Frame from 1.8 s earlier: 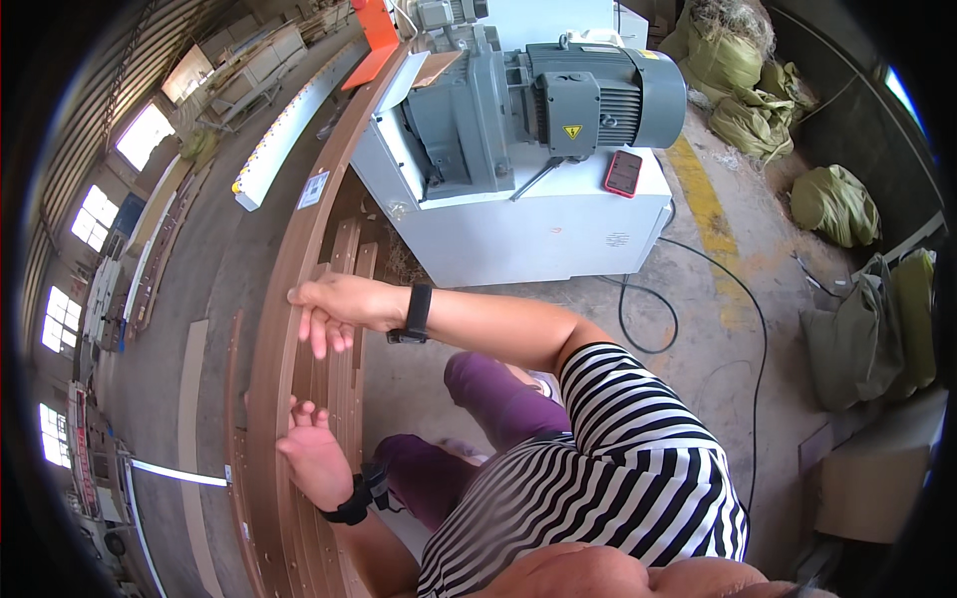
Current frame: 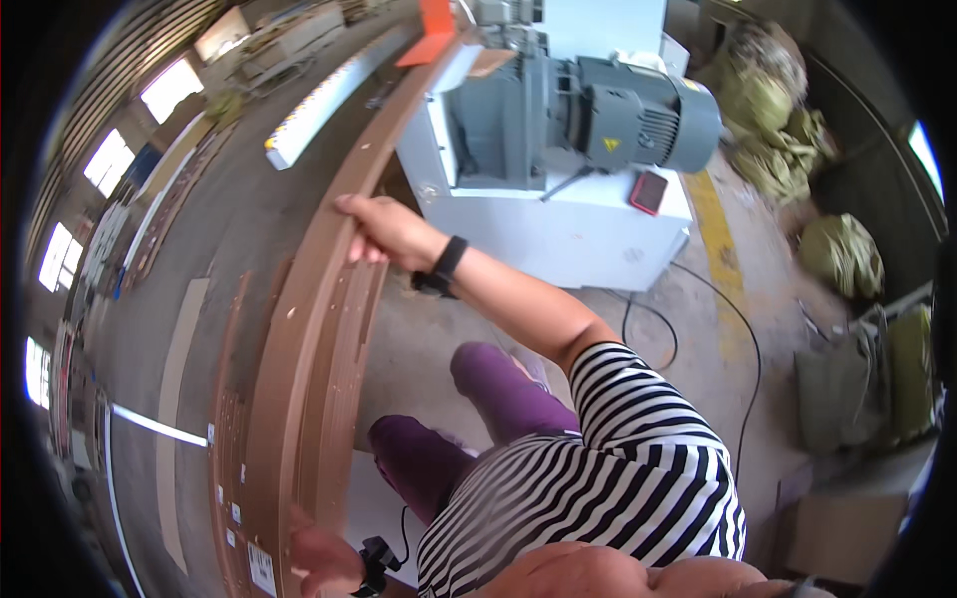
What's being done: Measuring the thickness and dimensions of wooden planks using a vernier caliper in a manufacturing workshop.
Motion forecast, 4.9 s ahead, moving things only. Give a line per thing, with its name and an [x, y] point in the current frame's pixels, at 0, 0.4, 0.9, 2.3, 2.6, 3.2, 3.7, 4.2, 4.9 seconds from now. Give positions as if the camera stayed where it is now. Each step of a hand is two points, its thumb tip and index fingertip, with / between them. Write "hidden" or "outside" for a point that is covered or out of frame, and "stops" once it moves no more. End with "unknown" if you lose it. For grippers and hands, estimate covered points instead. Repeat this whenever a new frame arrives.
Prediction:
long brown drilled wooden plank: [292, 329] [252, 343] [303, 408] [308, 460] [307, 456] [313, 507] [289, 502] [294, 452] [289, 395]
left hand: [287, 579]/[246, 520] [249, 592]/[228, 561] outside [310, 554]/[278, 548] [298, 541]/[270, 531] [307, 557]/[292, 552] [289, 547]/[268, 543] [294, 500]/[252, 485] [367, 487]/[338, 471]
right hand: [357, 189]/[352, 225] [315, 224]/[305, 256] [311, 324]/[319, 331] [345, 348]/[349, 354] [427, 313]/[432, 318] [482, 322]/[480, 327] [482, 324]/[481, 329] [478, 336]/[481, 341] [456, 384]/[451, 364]

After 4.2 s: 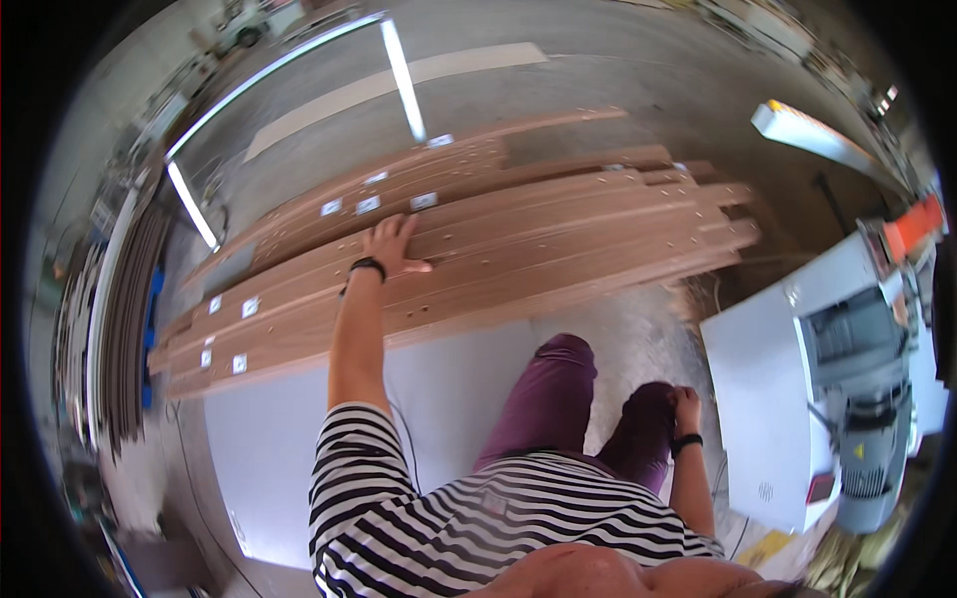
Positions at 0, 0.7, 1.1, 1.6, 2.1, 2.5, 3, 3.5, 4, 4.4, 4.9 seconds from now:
long brown drilled wooden plank: [464, 233] [527, 207] stops
long brown drilled wooden plank: hidden hidden hidden hidden hidden hidden hidden hidden [901, 287] [901, 287] [880, 279]
left hand: [427, 268]/[414, 212] [490, 344]/[491, 306] [553, 386]/[561, 344] stops
right hand: [677, 385]/[672, 387] [631, 387]/[645, 371] [636, 379]/[644, 369] [643, 379]/[655, 368] [651, 383]/[653, 375] [645, 389]/[651, 380] [641, 383]/[650, 379] [644, 383]/[650, 381] [646, 380]/[650, 382] [668, 367]/[668, 370] [877, 276]/[861, 282]

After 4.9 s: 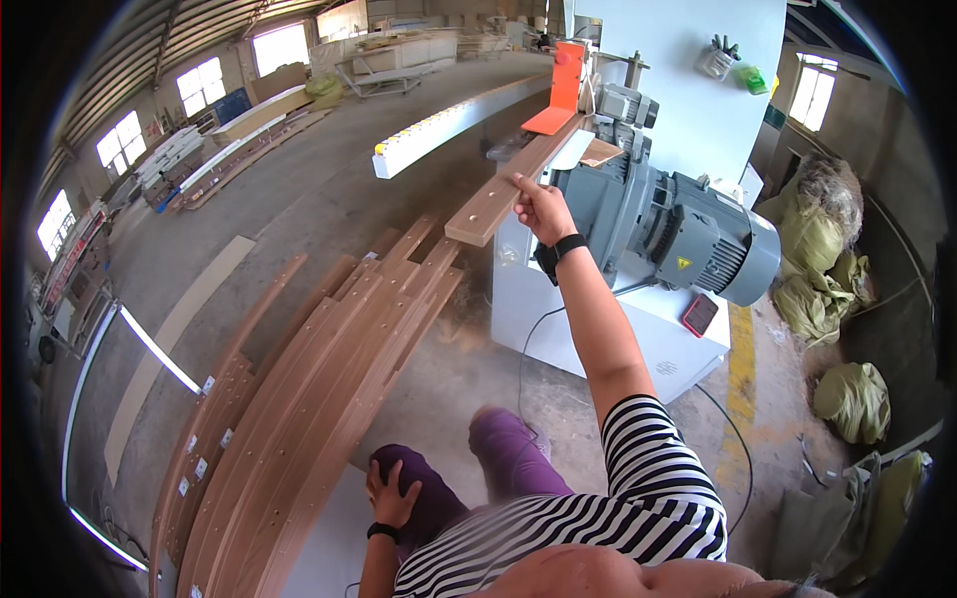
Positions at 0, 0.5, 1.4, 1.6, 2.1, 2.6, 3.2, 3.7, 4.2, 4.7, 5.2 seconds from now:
long brown drilled wooden plank: [516, 173] [477, 212] [443, 271] [425, 287] [386, 324] [344, 376] [341, 390] [245, 446] [259, 508] [281, 452] [281, 452]
right hand: [525, 170]/[519, 190] [487, 207]/[481, 225] [454, 297]/[447, 337] [459, 343]/[458, 367] [463, 334]/[458, 353] [463, 302]/[452, 326] [505, 194]/[472, 207] [351, 287]/[346, 288] [316, 384]/[319, 395] [154, 337]/[166, 364] [524, 493]/[528, 486]

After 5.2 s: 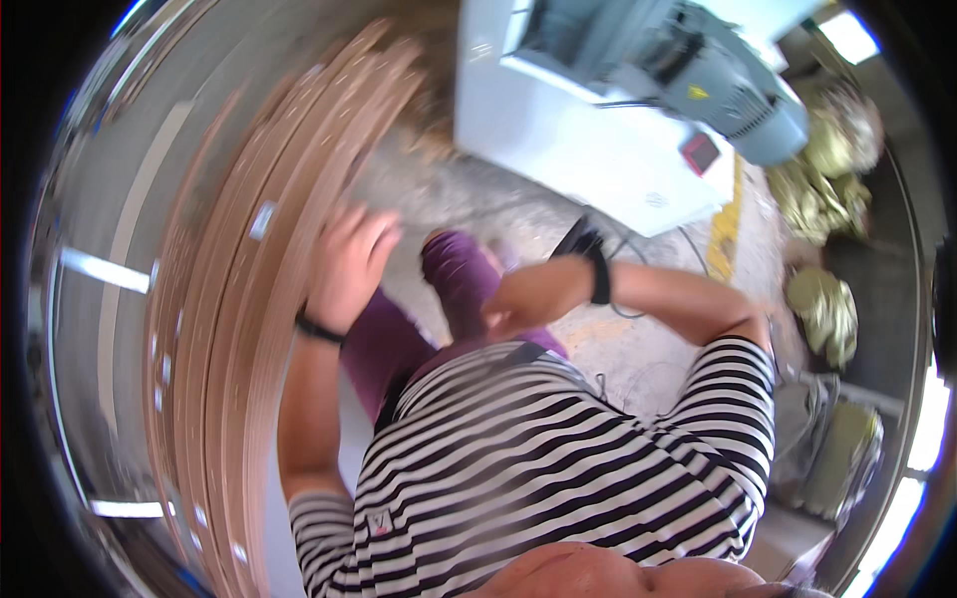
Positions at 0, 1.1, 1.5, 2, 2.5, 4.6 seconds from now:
right hand: [494, 336]/[499, 326] [361, 308]/[369, 312] [417, 252]/[422, 245] [452, 273]/[441, 241] [462, 263]/[450, 237] [418, 248]/[421, 243]

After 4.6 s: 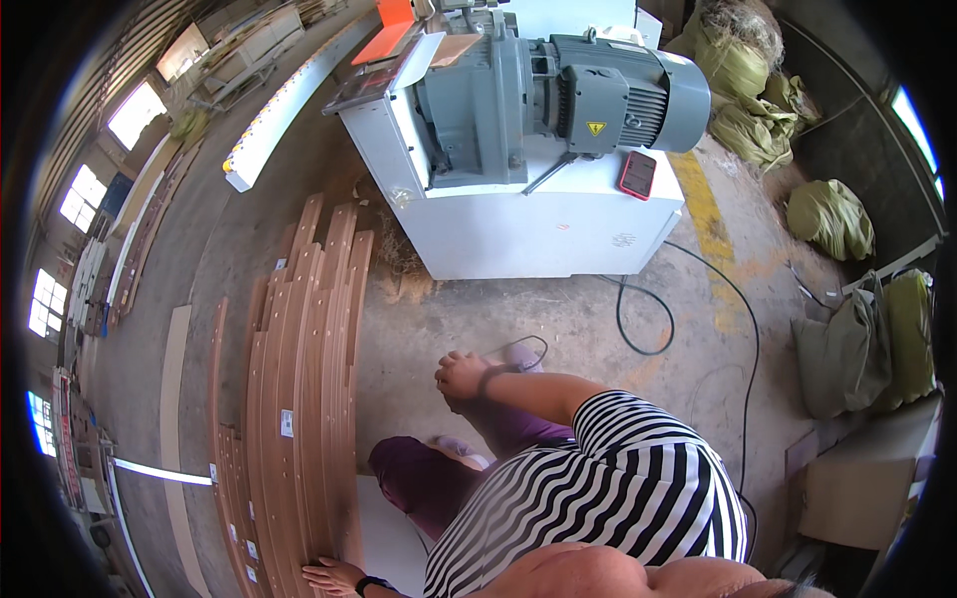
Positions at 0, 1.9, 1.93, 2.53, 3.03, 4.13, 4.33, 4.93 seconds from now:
left hand: [316, 541]/[298, 552] [336, 544]/[315, 547] [336, 544]/[314, 547] [330, 544]/[311, 548] [324, 537]/[304, 542] [355, 535]/[330, 548] [355, 533]/[332, 546] [361, 523]/[336, 524]
right hand: [454, 378]/[456, 372] [474, 365]/[473, 354] [473, 366]/[472, 355] [464, 376]/[469, 369] [465, 374]/[465, 366] [464, 364]/[465, 358] [465, 364]/[466, 358] [437, 207]/[436, 223]

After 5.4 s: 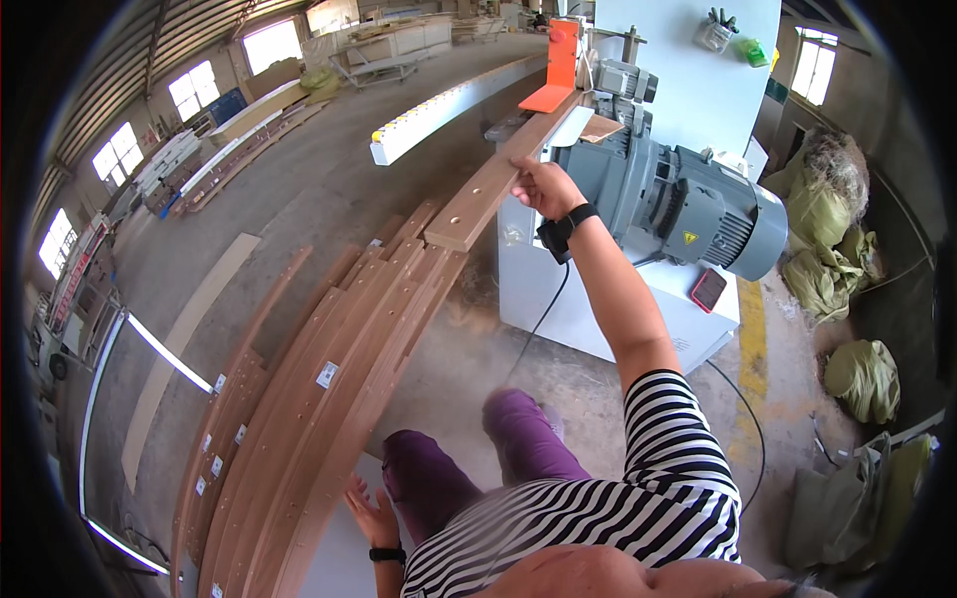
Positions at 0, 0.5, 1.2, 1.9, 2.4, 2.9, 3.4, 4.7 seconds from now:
long brown drilled wooden plank: [505, 167] [476, 209] [446, 267] [403, 300] [377, 337] [359, 367] [285, 407] [343, 421]
left hand: [378, 488]/[352, 470] [406, 436]/[386, 416] [385, 373]/[397, 354] [304, 453]/[334, 399] [311, 497]/[291, 431] [288, 487]/[288, 437] outside/[200, 580] [300, 517]/[274, 504]
right hand: [518, 153]/[516, 167] [501, 179]/[494, 193] [427, 256]/[428, 296] [479, 210]/[451, 269] [485, 192]/[473, 218] [482, 203]/[464, 231] [391, 230]/[378, 240] [570, 275]/[556, 288]

